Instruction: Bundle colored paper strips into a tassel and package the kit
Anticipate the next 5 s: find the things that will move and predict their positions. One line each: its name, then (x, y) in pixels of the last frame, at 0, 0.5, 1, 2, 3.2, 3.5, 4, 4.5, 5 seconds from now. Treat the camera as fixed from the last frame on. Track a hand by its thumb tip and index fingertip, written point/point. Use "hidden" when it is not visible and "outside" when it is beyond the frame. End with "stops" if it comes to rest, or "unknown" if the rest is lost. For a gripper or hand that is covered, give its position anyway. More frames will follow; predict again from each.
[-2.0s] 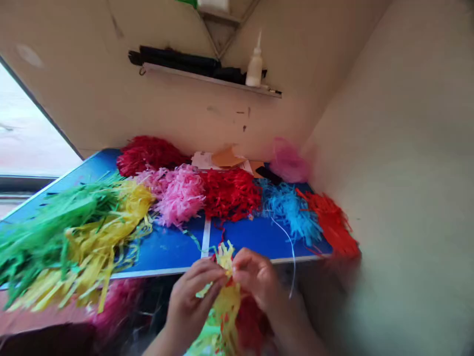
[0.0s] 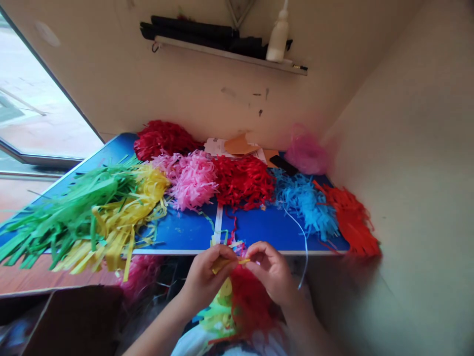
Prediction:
yellow paper tassel: (224, 287) (228, 295) (228, 282) (226, 280) (230, 320) (214, 323) (214, 319) (225, 307) (225, 311)
thin white ribbon: (306, 247) (306, 247) (306, 247) (308, 233) (290, 287) (298, 262) (306, 286) (243, 265) (240, 272)
left hand: (236, 260)/(235, 262) (237, 263)/(243, 263) (238, 263)/(236, 266) (228, 253)/(223, 249) (258, 265)/(253, 273) (238, 266)/(234, 274) (237, 265)/(234, 271) (232, 263)/(228, 262) (232, 265)/(230, 266)
right hand: (245, 262)/(247, 256) (249, 260)/(248, 259) (260, 241)/(259, 237) (300, 233)/(293, 233) (317, 291)/(313, 301) (374, 248)/(368, 248) (346, 255)/(327, 251) (247, 272)/(234, 270) (241, 280)/(231, 293)

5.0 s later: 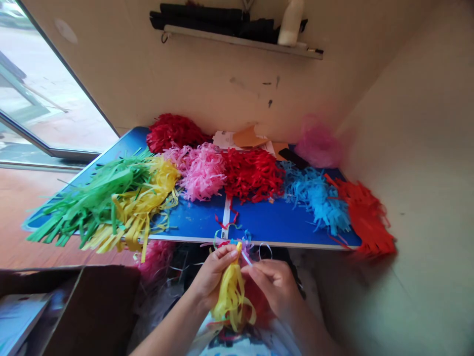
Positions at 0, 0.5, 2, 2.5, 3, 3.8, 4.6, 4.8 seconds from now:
yellow paper tassel: (233, 294) (232, 295) (212, 279) stops
green fringed paper tassel: hidden hidden (157, 208) (159, 171) (239, 204) (264, 187) (261, 220) (259, 217)
left hand: (240, 252)/(237, 253) (240, 254)/(237, 256) (169, 204)/(176, 204) (171, 179)/(168, 186) (230, 204)/(224, 198) (236, 186)/(245, 186) (245, 231)/(255, 230) (248, 224)/(246, 227)
right hand: (249, 266)/(239, 278) (253, 260)/(246, 271) unknown

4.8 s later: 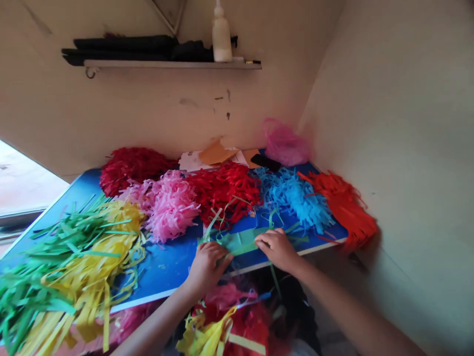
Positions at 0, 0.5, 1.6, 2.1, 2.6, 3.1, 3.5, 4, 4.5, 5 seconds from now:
green fringed paper tassel: (243, 241) (240, 241) (242, 236) stops
left hand: (231, 255)/(231, 258) (227, 239)/(223, 245) (231, 245)/(234, 242) (229, 233)/(224, 242) (228, 236)/(233, 239) (226, 239)/(230, 240) (236, 235)/(240, 235) (225, 241)/(226, 242) (226, 237)/(222, 239) (232, 236)/(233, 238)
right hand: (257, 241)/(255, 246) (250, 232)/(254, 236) (254, 242)/(252, 235) (251, 227)/(255, 232) (248, 233)/(249, 233) (250, 230)/(251, 234) (250, 232)/(251, 235) (253, 233)/(259, 236) (255, 231)/(259, 230) (249, 231)/(251, 233)

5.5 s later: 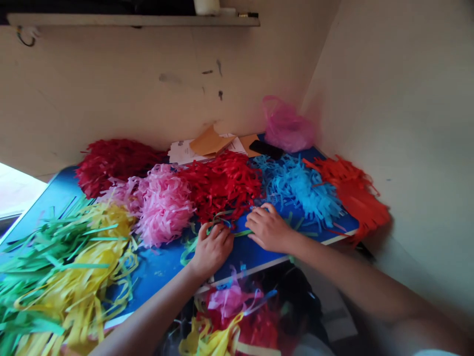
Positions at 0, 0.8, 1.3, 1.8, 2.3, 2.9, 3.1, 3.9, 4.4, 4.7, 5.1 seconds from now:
green fringed paper tassel: (241, 233) (239, 237) (238, 238) (221, 276) (247, 328) outside outside outside outside outside outside
thin red paper strip: hidden hidden (231, 223) (253, 238) hidden hidden hidden hidden hidden hidden hidden
left hand: (232, 235)/(234, 237) (224, 241)/(224, 242) (232, 241)/(235, 242) (165, 288)/(181, 277) (199, 341)/(222, 330) (230, 340)/(236, 334) (233, 336)/(240, 340) outside/(138, 341) (221, 310)/(225, 304) (233, 305)/(235, 300) (231, 310)/(234, 305)
right hand: (246, 232)/(247, 229) (254, 231)/(256, 232) (243, 235)/(246, 238) (271, 240)/(273, 246) unknown

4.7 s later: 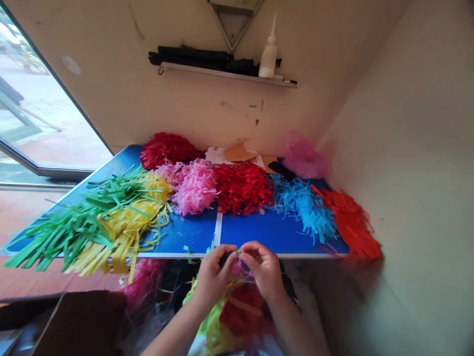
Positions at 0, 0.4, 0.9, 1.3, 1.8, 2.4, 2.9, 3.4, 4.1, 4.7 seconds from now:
green fringed paper tassel: (201, 285) (196, 287) (196, 287) (195, 286) (211, 266) (218, 270) (222, 267) (227, 264) (222, 268) (221, 270)
left hand: (238, 252)/(238, 254) (236, 255)/(238, 256) (238, 258)/(240, 262) (238, 260)/(236, 262) (240, 264)/(242, 260) (238, 267)/(240, 269) (240, 266)/(242, 268) (244, 266)/(246, 270) stops
right hand: (240, 252)/(240, 251) (244, 253)/(246, 250) (246, 256)/(247, 254) (244, 258)/(245, 254) (244, 259)/(242, 262) (244, 265)/(244, 265) (244, 265)/(242, 266) (246, 266)/(244, 266) (246, 265)/(243, 268) (245, 265)/(240, 269)

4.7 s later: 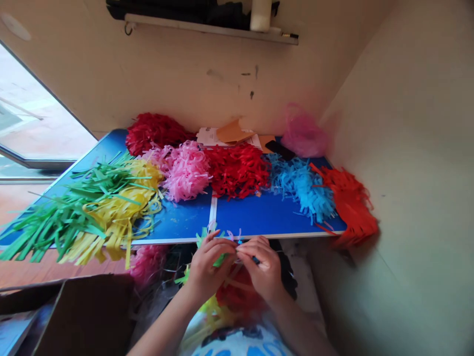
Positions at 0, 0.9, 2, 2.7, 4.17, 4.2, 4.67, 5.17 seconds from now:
yellow paper tassel: (211, 309) (211, 309) (211, 309) hidden hidden hidden hidden (189, 240)
green fringed paper tassel: (212, 257) (228, 304) (211, 303) (211, 317) (185, 242) (183, 240) (173, 235) (208, 225)
thin white ribbon: hidden (271, 260) (247, 238) (246, 238) (255, 268) (262, 260) (267, 254) hidden
multicolored bunch of paper tassels: (237, 293) (237, 293) (237, 293) (237, 293) (216, 298) (216, 299) (214, 291) (213, 295)
left hand: (236, 253)/(238, 256) (252, 265)/(252, 273) (229, 255)/(226, 251) (229, 264)/(226, 265) (228, 259)/(227, 268) (224, 257)/(223, 267) (212, 255)/(212, 264) (254, 270)/(259, 279)
right hand: (237, 251)/(232, 255) (265, 262)/(263, 263) (237, 256)/(234, 236) (229, 262)/(228, 262) (270, 248)/(273, 261) (282, 241)/(284, 256) (301, 244)/(299, 261) (260, 267)/(256, 234)

